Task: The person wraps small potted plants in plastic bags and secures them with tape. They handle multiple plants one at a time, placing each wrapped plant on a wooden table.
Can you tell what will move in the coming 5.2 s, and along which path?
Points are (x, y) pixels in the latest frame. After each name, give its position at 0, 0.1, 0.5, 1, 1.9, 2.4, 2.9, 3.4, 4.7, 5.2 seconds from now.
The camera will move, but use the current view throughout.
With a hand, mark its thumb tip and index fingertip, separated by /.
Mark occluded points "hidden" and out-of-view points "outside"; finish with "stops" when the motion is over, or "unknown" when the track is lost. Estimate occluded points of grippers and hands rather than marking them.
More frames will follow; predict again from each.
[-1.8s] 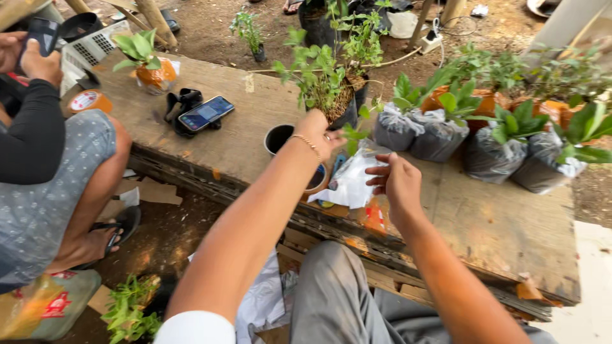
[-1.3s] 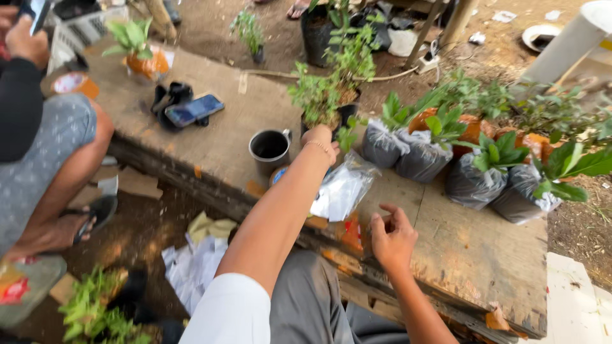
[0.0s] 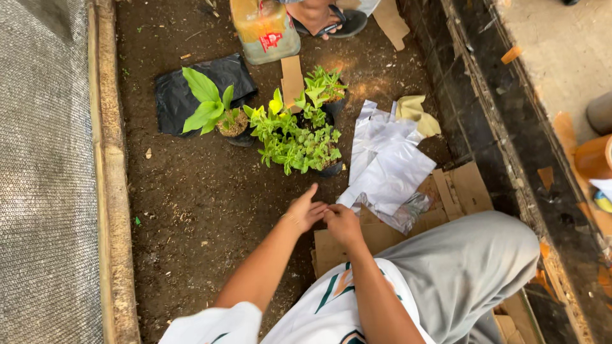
small-leaved herb in black polybag: (320, 153) (320, 153) (325, 152) (325, 160) (303, 217) (284, 244) (284, 217) (305, 193) (375, 180) (380, 177)
steel mug: (601, 113) (601, 113) (601, 113) (601, 113) (601, 113) (601, 113) (601, 113) (601, 113) outside outside
left hand: (318, 178)/(316, 189) (322, 163)/(323, 178) (327, 157)/(333, 160) (331, 170)/(335, 165) (296, 212)/(298, 195) (268, 243)/(289, 226) (272, 216)/(278, 211) (275, 197)/(280, 195) outside outside
right hand: (324, 207)/(325, 203) (327, 207)/(326, 205) (332, 201)/(332, 199) (350, 196)/(347, 193) (355, 200)/(352, 195) (329, 199)/(316, 205) (320, 243)/(319, 191) (306, 233)/(331, 187) (350, 197)/(383, 192) (359, 194)/(387, 193)

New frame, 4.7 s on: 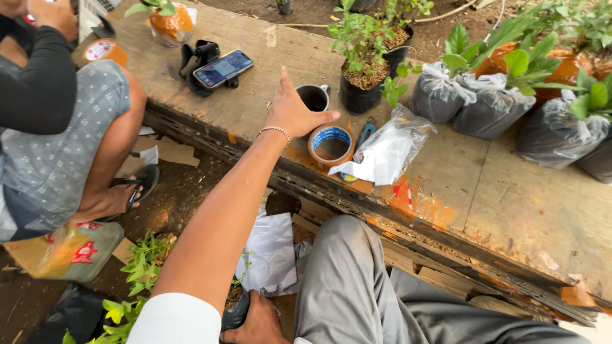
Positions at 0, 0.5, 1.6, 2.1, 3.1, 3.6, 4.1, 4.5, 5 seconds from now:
small-leaved herb in black polybag: (229, 298) (229, 292) (244, 272) (230, 273) (332, 98) (321, 100) stops
steel mug: (311, 102) (276, 101) stops
left hand: (332, 116)/(277, 69) (294, 91)/(254, 50) (178, 252)/(163, 239) (256, 293)/(217, 272) (359, 117)/(306, 101) (293, 188)/(262, 165) outside outside/(243, 334) (231, 343)/(254, 340)
right hand: (218, 336)/(253, 291) (223, 325)/(257, 288) (225, 299)/(251, 281) (235, 307)/(259, 267) (242, 292)/(253, 283) (250, 279)/(254, 282) (251, 293)/(230, 314) (225, 342)/outside (232, 320)/(233, 335)

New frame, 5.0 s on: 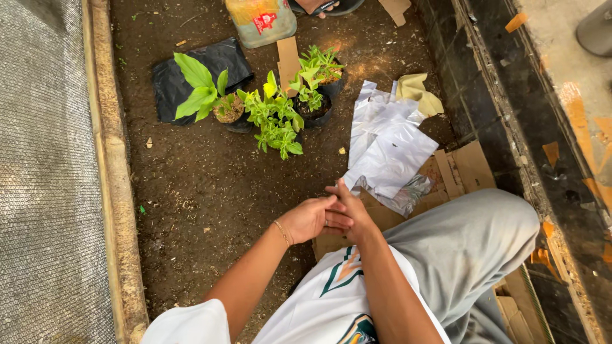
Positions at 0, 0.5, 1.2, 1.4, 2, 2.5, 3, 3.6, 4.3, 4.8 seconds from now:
bright green branching herb in black polybag: (279, 137) (279, 137) (281, 131) (282, 131) (276, 141) (274, 142) (287, 162) (301, 178) (214, 177) (221, 158)
left hand: (328, 191)/(344, 207) (270, 151)/(265, 149) (279, 141)/(274, 134) (280, 141)/(271, 131) (272, 143)/(271, 140) (278, 141)/(275, 136) (259, 148)/(285, 140) (257, 140)/(284, 134) (219, 172)/(227, 171) (233, 161)/(229, 163)
right hand: (340, 178)/(324, 187) (349, 185)/(339, 185) (344, 181)/(336, 182) (347, 181)/(338, 180) (346, 184)/(337, 183) (347, 180)/(336, 181) (351, 184)/(342, 184) stops

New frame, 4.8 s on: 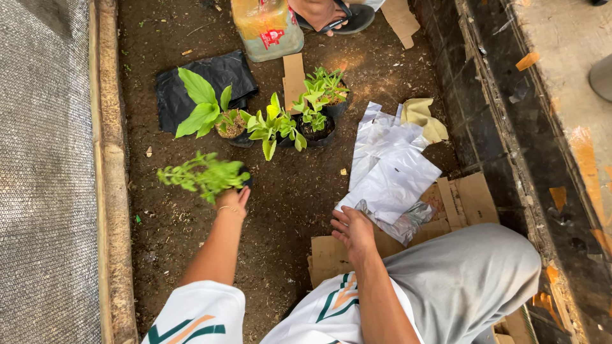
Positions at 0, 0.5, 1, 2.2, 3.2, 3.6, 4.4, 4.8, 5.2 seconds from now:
bright green branching herb in black polybag: (218, 177) (245, 176) stops
short narrow-leaved seedling in black polybag: (332, 89) (332, 89) (332, 89) (332, 89) (328, 93) (327, 96) (341, 141) (308, 171) (313, 178)
left hand: (231, 178)/(226, 179) (247, 176)/(255, 175) (317, 194)/(315, 192) (319, 194)/(319, 189) (329, 97)/(342, 112) (334, 101)/(350, 106) (342, 149)/(352, 146) (316, 183)/(324, 182) (314, 196)/(314, 192)
right hand: (347, 207)/(341, 205) (341, 204)/(333, 201) (351, 200)/(342, 200) (359, 205)/(350, 198) (339, 184)/(331, 184) (341, 186)/(333, 187) (356, 176)/(352, 180) (341, 195)/(337, 199) (345, 208)/(341, 205)

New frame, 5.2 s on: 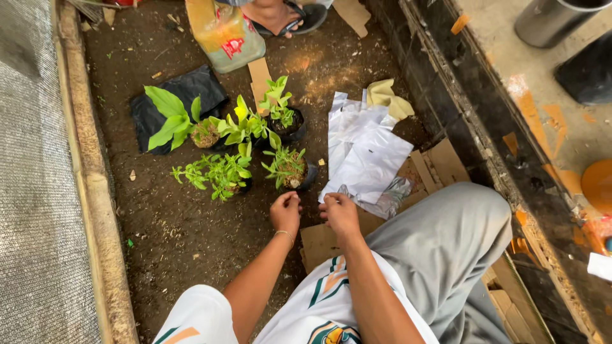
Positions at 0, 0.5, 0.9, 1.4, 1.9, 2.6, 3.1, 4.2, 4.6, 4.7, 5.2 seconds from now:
short narrow-leaved seedling in black polybag: (292, 171) (291, 170) (291, 170) (291, 170) (288, 172) (303, 162) (303, 163) (307, 162) (304, 161) (295, 161) (259, 169)
left hand: (295, 187)/(296, 185) (296, 183)/(291, 178) (296, 189)/(293, 190) (289, 179)/(289, 181) (298, 186)/(300, 179) (292, 168)/(290, 157) (288, 178)/(290, 177) (308, 165)/(316, 161) (302, 174)/(308, 158) (296, 176)/(301, 160) (270, 173)/(280, 165)
right hand: (324, 192)/(322, 191) (326, 191)/(323, 191) (315, 193)/(310, 190) (314, 194)/(312, 193) (314, 195)/(312, 192) (312, 189)/(310, 188) (526, 88)/(579, 77) (328, 185)/(329, 189) stops

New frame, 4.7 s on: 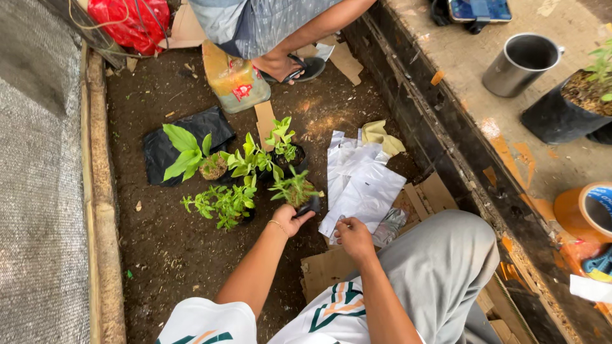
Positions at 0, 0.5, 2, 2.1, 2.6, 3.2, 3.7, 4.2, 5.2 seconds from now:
short narrow-leaved seedling in black polybag: (298, 193) (265, 199) (267, 204) stops
left hand: (299, 207)/(303, 192) (275, 203)/(285, 196) (375, 209)/(376, 203) (396, 223)/(396, 217) (379, 221)/(375, 210) (380, 219)/(365, 193) (382, 217)/(370, 194) (391, 218)/(387, 217) (448, 197)/(452, 185)
right hand: (333, 215)/(333, 217) (330, 213)/(329, 217) (364, 209)/(349, 208) (378, 211)/(359, 206) (363, 216)/(353, 212) (369, 215)/(352, 208) (373, 221)/(356, 211) (373, 215)/(359, 205) (430, 224)/(426, 218)

